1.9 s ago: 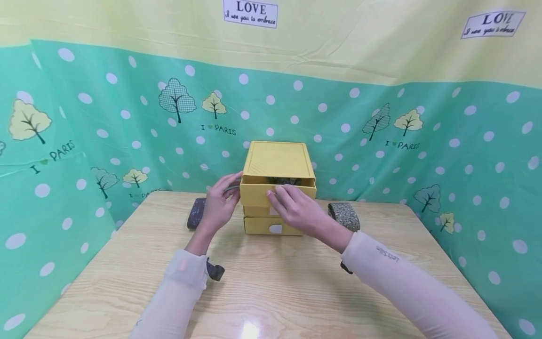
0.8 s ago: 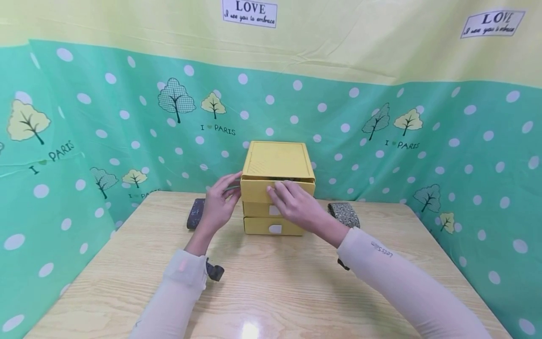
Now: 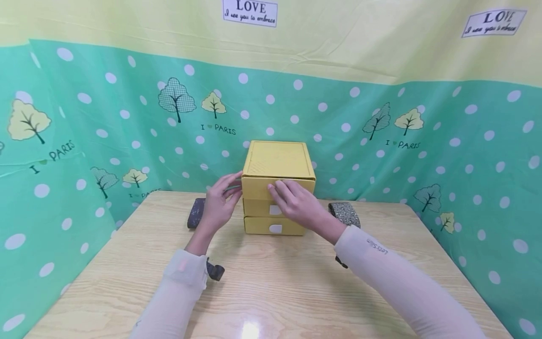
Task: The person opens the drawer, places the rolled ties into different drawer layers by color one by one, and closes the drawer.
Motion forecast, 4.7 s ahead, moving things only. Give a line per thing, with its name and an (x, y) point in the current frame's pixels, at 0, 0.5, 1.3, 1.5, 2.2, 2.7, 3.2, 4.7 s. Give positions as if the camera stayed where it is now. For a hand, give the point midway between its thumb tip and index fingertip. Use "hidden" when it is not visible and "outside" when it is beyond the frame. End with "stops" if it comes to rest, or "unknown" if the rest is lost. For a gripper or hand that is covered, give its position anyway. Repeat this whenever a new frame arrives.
right hand: (272, 190) (272, 190) (271, 188) (272, 188) (268, 201) (266, 214) (265, 216) (269, 211)

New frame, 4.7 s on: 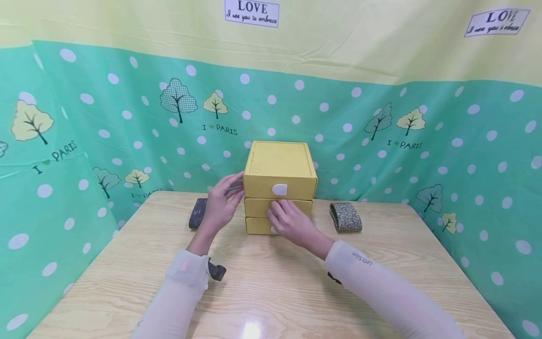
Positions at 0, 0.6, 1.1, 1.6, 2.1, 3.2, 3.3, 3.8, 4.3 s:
right hand: (270, 211) (270, 213) (269, 215) (268, 217) (270, 218) (270, 222) (270, 222) (270, 225) (270, 226)

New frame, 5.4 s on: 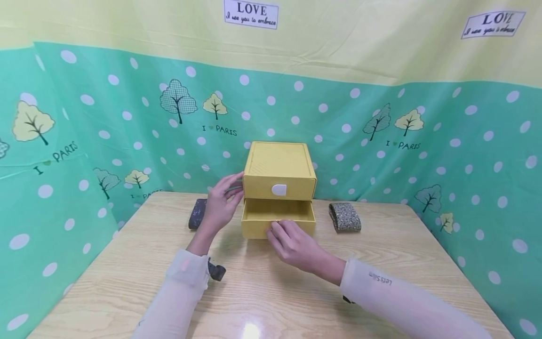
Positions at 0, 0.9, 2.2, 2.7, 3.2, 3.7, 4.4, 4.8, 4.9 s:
yellow drawer with white tab: (278, 219) (279, 222) (278, 225) (278, 227) (278, 229) (278, 231) (277, 234) stops
right hand: (269, 233) (269, 237) (269, 246) (269, 248) (268, 252) (268, 255) (266, 262) (265, 266) (266, 267)

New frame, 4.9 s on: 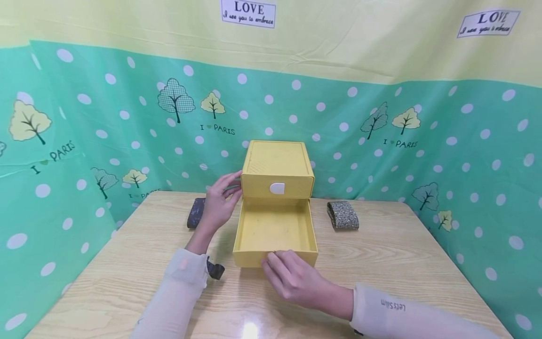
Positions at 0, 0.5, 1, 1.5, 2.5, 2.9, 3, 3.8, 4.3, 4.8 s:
right hand: (264, 265) (263, 270) (262, 274) (261, 269) (311, 216) (330, 203) (332, 203) (334, 216) stops

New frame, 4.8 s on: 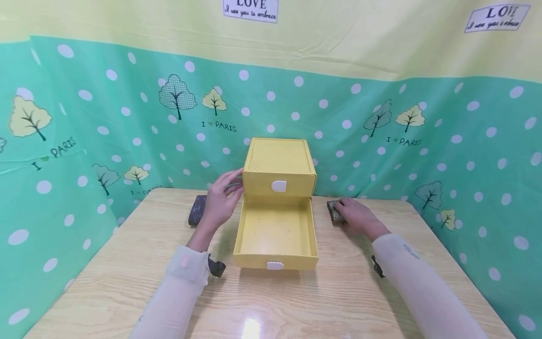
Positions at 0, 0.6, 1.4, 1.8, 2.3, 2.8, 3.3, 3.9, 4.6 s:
rolled olive floral tie: (337, 213) (335, 211) (339, 201) (341, 199) (336, 205) (333, 205) (314, 207) (284, 216) (271, 220)
right hand: (334, 216) (336, 214) (342, 204) (344, 202) (340, 208) (337, 209) (318, 211) (286, 220) (272, 223)

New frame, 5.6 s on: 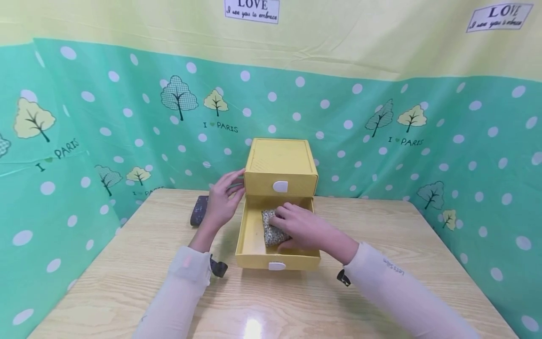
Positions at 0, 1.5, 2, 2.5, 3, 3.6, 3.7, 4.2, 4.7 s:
right hand: (271, 240) (265, 250) (263, 266) (262, 275) (266, 271) (266, 270) (266, 269) (265, 262) (266, 257)

